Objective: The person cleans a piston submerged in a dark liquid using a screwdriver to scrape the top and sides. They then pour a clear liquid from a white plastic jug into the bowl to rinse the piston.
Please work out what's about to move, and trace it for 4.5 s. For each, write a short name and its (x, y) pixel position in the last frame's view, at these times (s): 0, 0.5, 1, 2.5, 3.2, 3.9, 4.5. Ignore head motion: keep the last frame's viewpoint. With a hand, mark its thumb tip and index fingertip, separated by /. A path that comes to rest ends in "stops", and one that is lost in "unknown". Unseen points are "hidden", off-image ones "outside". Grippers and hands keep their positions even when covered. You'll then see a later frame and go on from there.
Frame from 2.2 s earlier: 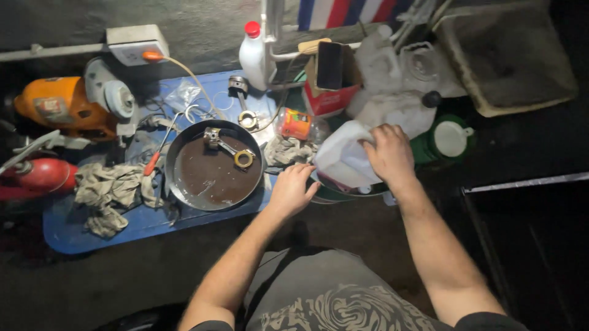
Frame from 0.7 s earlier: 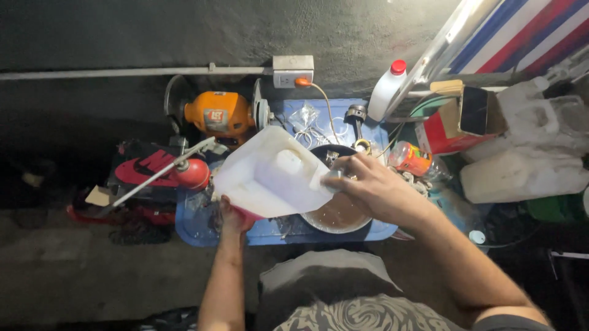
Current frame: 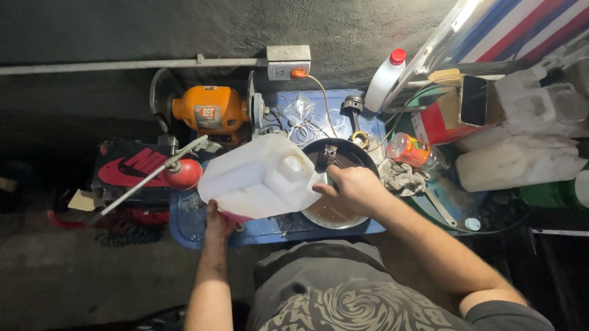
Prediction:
white plastic jug with pink liquid: (260, 179) (256, 178) (253, 177) (259, 176) (260, 181) (268, 168) (302, 142)
pale blue-white jug cap: (325, 181) (339, 167) hidden hidden hidden (338, 154) (380, 149)
left hand: (208, 195)/(232, 181) (203, 194)/(227, 178) (211, 192)/(217, 184) (228, 189)/(214, 156) (228, 191)/(213, 156) (206, 171)/(232, 152) (239, 149)/(264, 131)
right hand: (319, 188)/(331, 178) (326, 177)/(326, 171) (298, 159)/(303, 157) (318, 170)/(316, 165) (321, 181)/(320, 175) (340, 161)/(326, 146) (357, 153)/(378, 135)

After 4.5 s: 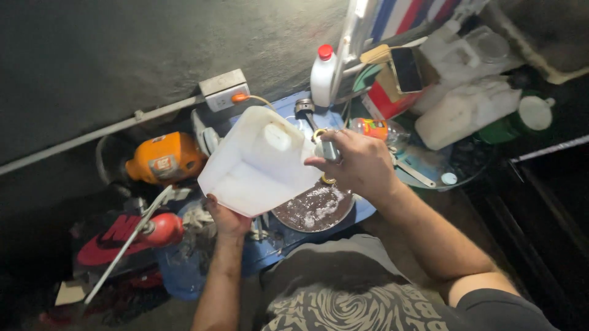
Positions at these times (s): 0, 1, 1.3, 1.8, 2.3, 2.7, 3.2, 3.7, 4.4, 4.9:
white plastic jug with pink liquid: (260, 164) (416, 147) (436, 146) (469, 150) (477, 150) (479, 147) (476, 150) (483, 147) (478, 152) (478, 152)
yellowed plastic jug with red writing: (467, 112) (467, 112) (467, 112) (467, 112) (467, 112) (467, 112) (467, 112) (472, 107) (540, 62) (346, 165)
pale blue-white jug cap: (329, 149) (542, 124) (547, 123) (536, 136) (534, 134) (527, 137) (560, 132) stops
black jug cap: (518, 81) (518, 81) (518, 81) (518, 81) (518, 81) (518, 81) (518, 81) (526, 78) outside (489, 120)
left hand: (203, 190)/(224, 163) (375, 166)/(384, 149) (428, 171)/(404, 163) (496, 153)/(485, 120) (504, 154)/(480, 127) (518, 153)/(486, 130) (515, 151)/(490, 129) (523, 134)/(496, 116) (577, 126)/(510, 80) (347, 234)/(342, 187)
right hand: (309, 160)/(322, 136) (520, 136)/(542, 128) (530, 136)/(530, 114) (525, 147)/(522, 128) (536, 147)/(518, 127) (525, 149)/(520, 130) (539, 105)/(540, 87) (523, 84)/(534, 77) outside (487, 131)/(501, 127)

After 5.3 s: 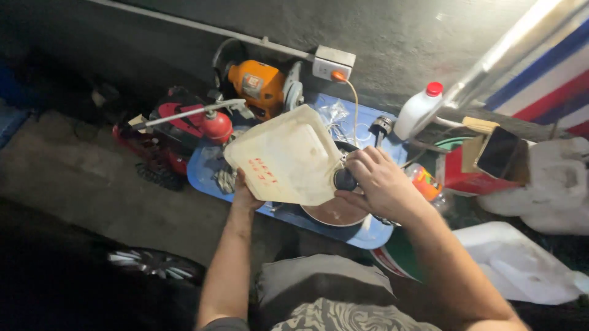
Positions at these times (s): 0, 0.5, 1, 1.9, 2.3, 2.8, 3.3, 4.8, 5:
yellowed plastic jug with red writing: (285, 158) (271, 145) (272, 134) (294, 144) (290, 145) (283, 142) (285, 131) (328, 123) (332, 120)
black jug cap: (345, 179) (321, 161) (318, 155) (339, 159) (337, 163) (348, 147) hidden (363, 182) (370, 185)
left hand: (236, 165)/(262, 151) (229, 146)/(246, 146) (235, 132)/(248, 135) (259, 144)/(267, 140) (256, 147)/(260, 141) (247, 139)/(246, 128) (254, 131)/(250, 97) (302, 145)/(331, 83) (313, 141)/(345, 80)
right hand: (336, 191)/(348, 169) (316, 170)/(318, 153) (317, 162)/(317, 143) (329, 167)/(337, 147) (335, 175)/(331, 154) (333, 147)/(344, 136) (333, 139)/(339, 132) (351, 178)/(352, 171) (362, 193)/(369, 178)

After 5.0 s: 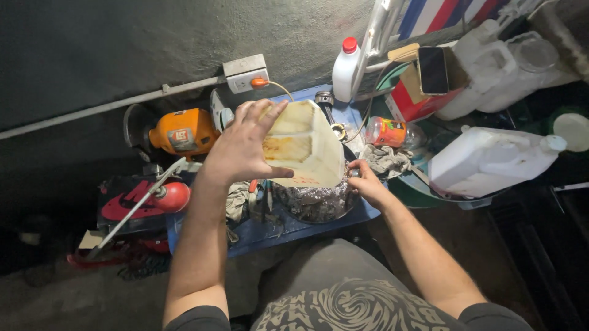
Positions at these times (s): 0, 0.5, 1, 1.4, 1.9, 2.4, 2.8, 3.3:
yellowed plastic jug with red writing: (294, 144) (249, 157) (243, 168) (251, 161) (264, 150) (319, 133) (464, 102) outside
black jug cap: (353, 173) (346, 158) (309, 165) (317, 159) (329, 150) (400, 138) (588, 99) outside
left hand: (293, 178)/(287, 102) (222, 176)/(193, 149) (204, 190)/(198, 177) (213, 172)/(221, 168) (223, 167)/(231, 161) (270, 154)/(282, 142) (414, 145)/(398, 124) outside
right hand: (352, 185)/(349, 167) (340, 165)/(341, 149) (311, 174)/(305, 155) (313, 159)/(314, 160) (330, 150)/(326, 146) (401, 139)/(394, 127) outside outside

